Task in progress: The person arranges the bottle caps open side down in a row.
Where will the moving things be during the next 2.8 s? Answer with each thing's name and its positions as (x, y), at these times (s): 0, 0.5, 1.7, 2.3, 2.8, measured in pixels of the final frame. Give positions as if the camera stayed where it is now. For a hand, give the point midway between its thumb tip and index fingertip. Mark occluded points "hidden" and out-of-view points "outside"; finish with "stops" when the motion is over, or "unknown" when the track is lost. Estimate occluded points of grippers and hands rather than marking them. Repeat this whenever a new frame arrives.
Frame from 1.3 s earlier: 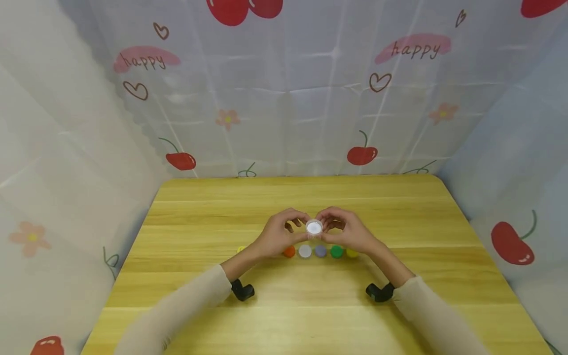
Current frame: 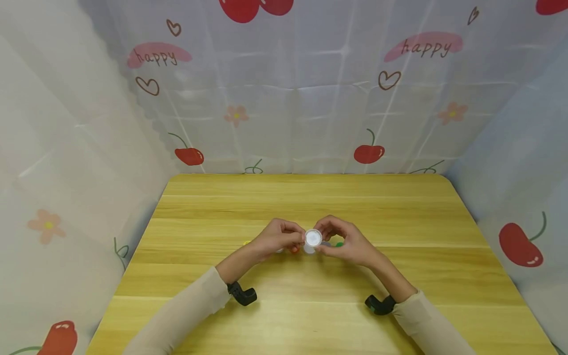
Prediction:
white bottle cap: (313, 238) (307, 229) (318, 237) (360, 249) (377, 248)
left hand: (308, 239) (302, 232) (315, 241) (359, 250) (376, 249)
right hand: (318, 240) (317, 233) (322, 240) (363, 252) (379, 250)

